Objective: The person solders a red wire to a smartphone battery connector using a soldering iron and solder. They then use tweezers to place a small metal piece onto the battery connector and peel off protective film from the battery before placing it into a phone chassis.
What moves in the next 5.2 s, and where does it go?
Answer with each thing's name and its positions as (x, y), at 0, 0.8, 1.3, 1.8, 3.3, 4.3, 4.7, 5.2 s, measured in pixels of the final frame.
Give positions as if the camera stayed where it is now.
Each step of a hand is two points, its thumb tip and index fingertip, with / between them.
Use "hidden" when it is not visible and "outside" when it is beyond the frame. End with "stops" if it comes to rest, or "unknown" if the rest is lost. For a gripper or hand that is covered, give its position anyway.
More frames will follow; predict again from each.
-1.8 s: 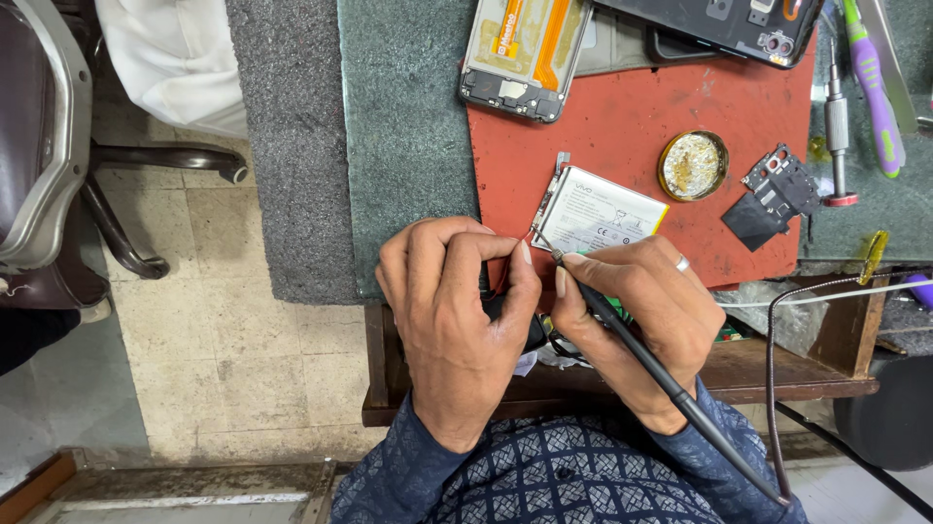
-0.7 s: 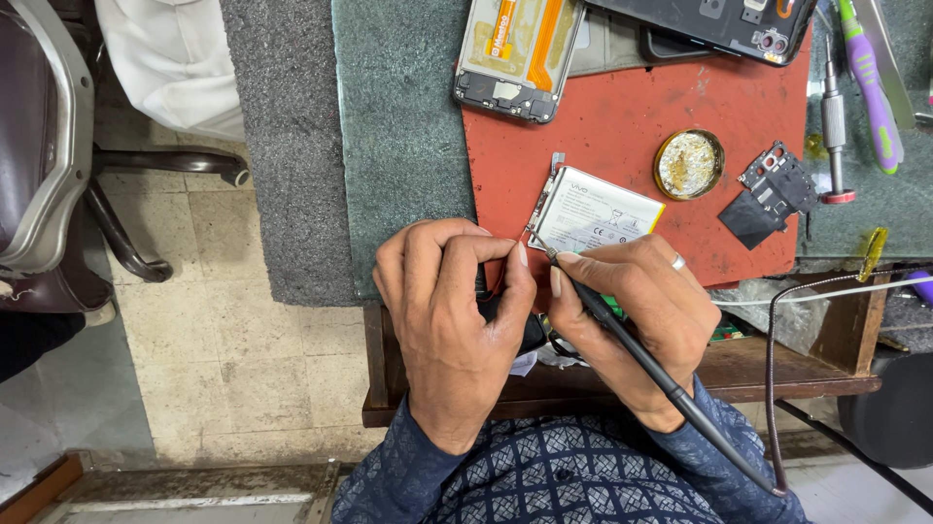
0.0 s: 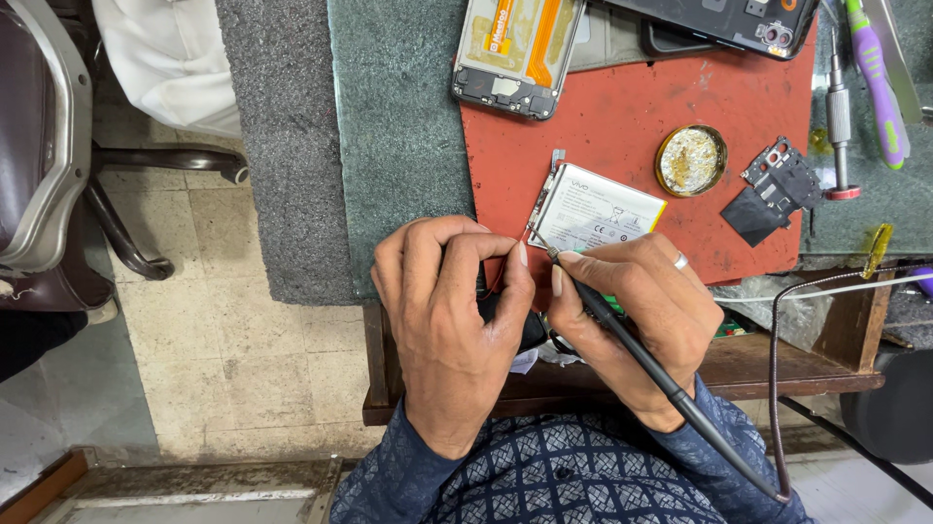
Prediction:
black soldering iron: (636, 349) (638, 348) (629, 348) (648, 352) (614, 361) (678, 344) (700, 364) (641, 380)
thin red wire: (519, 240) (520, 238) (520, 238) (522, 239) (520, 239) (554, 278) (508, 328) (511, 282)
left hand: (526, 255)/(505, 254) (523, 255)/(505, 250) (527, 255)/(505, 251) (528, 253)/(504, 252) (528, 256)/(505, 251) (551, 292)/(538, 280) (537, 308)/(526, 297) (505, 297)/(493, 290)
right hand: (554, 275)/(574, 259) (558, 274)/(577, 259) (554, 271)/(571, 258) (563, 277)/(588, 261) (544, 280)/(564, 272) (592, 283)/(607, 258) (634, 297)/(642, 254) (581, 322)/(595, 304)

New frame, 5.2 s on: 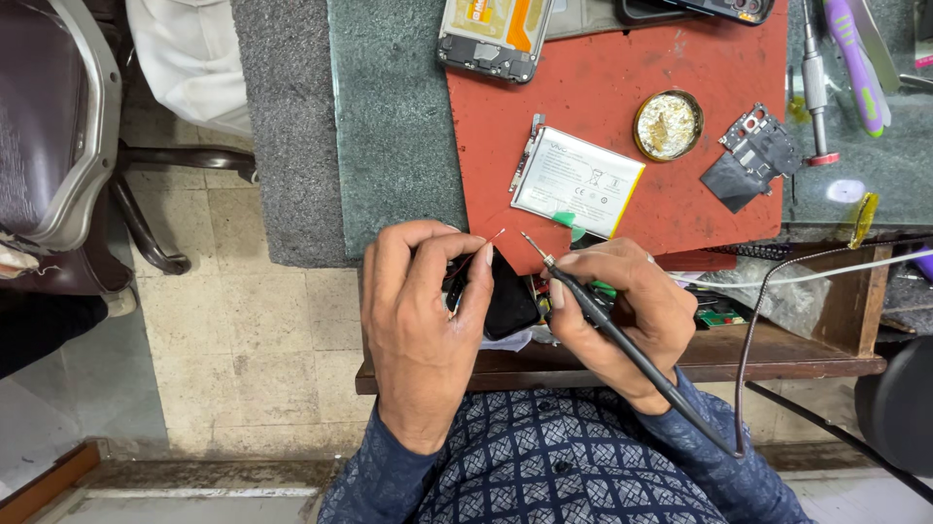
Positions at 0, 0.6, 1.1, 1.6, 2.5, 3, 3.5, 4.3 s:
black soldering iron: (615, 335) (627, 315) (627, 315) (632, 311) (630, 308) (634, 310) (636, 311) (641, 314)
right hand: (559, 281)/(571, 261) (550, 263)/(565, 267) stops

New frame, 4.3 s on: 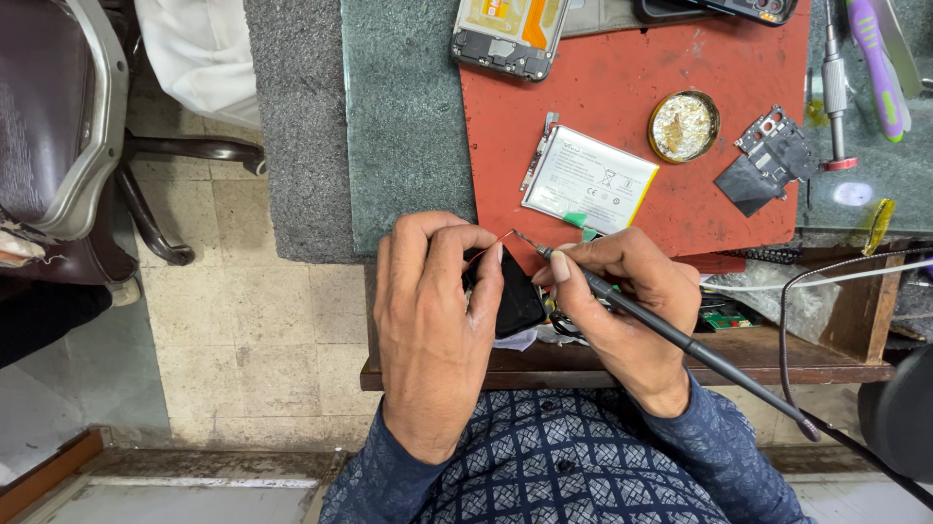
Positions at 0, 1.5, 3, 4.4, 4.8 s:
black soldering iron: (649, 319) (810, 237) (777, 256) (765, 247) (827, 225)
thin red wire: (500, 240) (651, 142) (653, 152) (653, 160) (658, 162)
left hand: (495, 254)/(483, 243) (635, 162)/(638, 139) (643, 171)/(649, 152) (642, 176)/(648, 164) (644, 179)/(651, 164)
right hand: (558, 259)/(571, 260) (755, 176)/(783, 150) (694, 181)/(717, 157) (697, 167)/(716, 153) (740, 165)/(771, 142)

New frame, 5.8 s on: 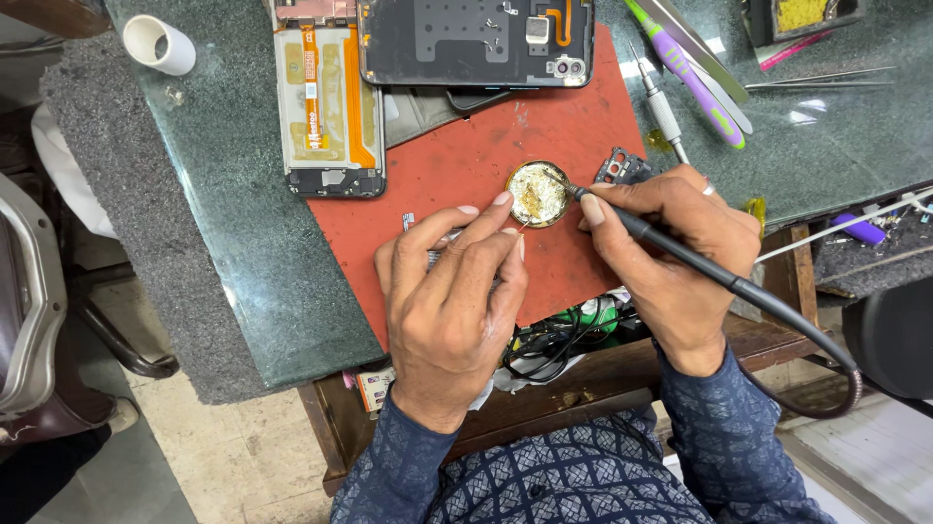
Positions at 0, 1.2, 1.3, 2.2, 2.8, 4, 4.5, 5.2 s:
black soldering iron: (679, 250) (677, 253) (674, 254) (662, 255) (665, 252) (668, 242) (657, 244) (654, 234)
right hand: (594, 200)/(605, 193) (595, 198)/(608, 195) (593, 200)/(608, 194) (574, 213)/(593, 195) (580, 208)/(594, 190) (580, 210)/(590, 195) (568, 216)/(585, 191) (568, 221)/(575, 197)

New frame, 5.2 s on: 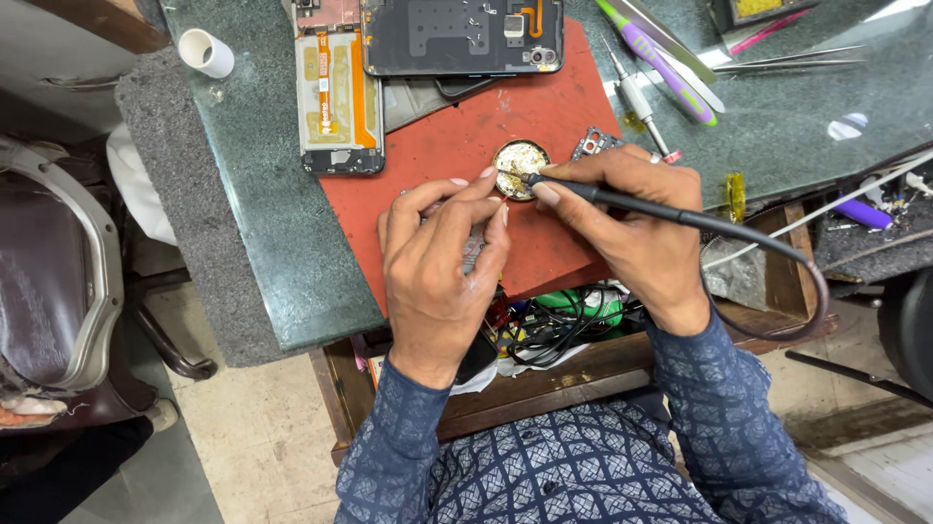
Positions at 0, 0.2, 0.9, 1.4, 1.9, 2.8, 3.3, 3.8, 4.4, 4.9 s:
black soldering iron: (627, 202) (652, 197) (543, 347) (501, 356) (502, 356) (507, 355) (498, 353) (518, 337) (500, 338) (477, 337)
thin red wire: (504, 201) (505, 203) (388, 291) (385, 298) (389, 299) (388, 299) (386, 299) (384, 287) (389, 268) (388, 268)
left hand: (502, 216)/(493, 204) (496, 219)/(486, 206) (386, 303)/(371, 297) (386, 311)/(370, 305) (392, 312)/(376, 307) (391, 315)/(375, 307) (390, 314)/(372, 305) (386, 301)/(367, 295) (394, 277)/(372, 278) (396, 280)/(376, 279)
right hand: (547, 193)/(553, 172) (572, 180)/(571, 171) (489, 312)/(491, 293) (450, 322)/(448, 306) (447, 321)/(448, 304) (452, 318)/(452, 300) (443, 323)/(443, 302) (473, 302)/(480, 285) (453, 296)/(458, 281) (434, 298)/(439, 284)

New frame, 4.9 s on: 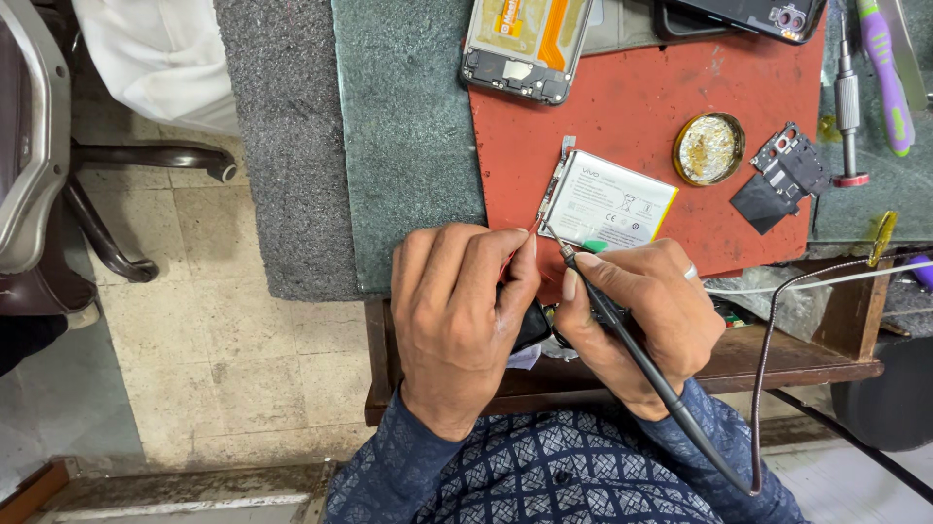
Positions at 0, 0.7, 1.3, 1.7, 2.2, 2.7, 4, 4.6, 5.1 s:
black soldering iron: (621, 332) (605, 342) (599, 343) (614, 342) (603, 343) (603, 345) (651, 309) outside hidden
left hand: (532, 245)/(518, 240) (532, 242)/(513, 238) (534, 242)/(516, 238) (531, 241)/(513, 239) (534, 245)/(513, 242) (535, 246)/(513, 242) (522, 243)/(510, 233) (514, 250)/(510, 233) (513, 252)/(506, 235)
right hand: (562, 274)/(588, 262) (549, 275)/(575, 259) (545, 268)/(571, 258) (560, 276)/(589, 263) (548, 278)/(576, 262) (546, 281)/(572, 266) (597, 255)/(612, 223) outside unknown

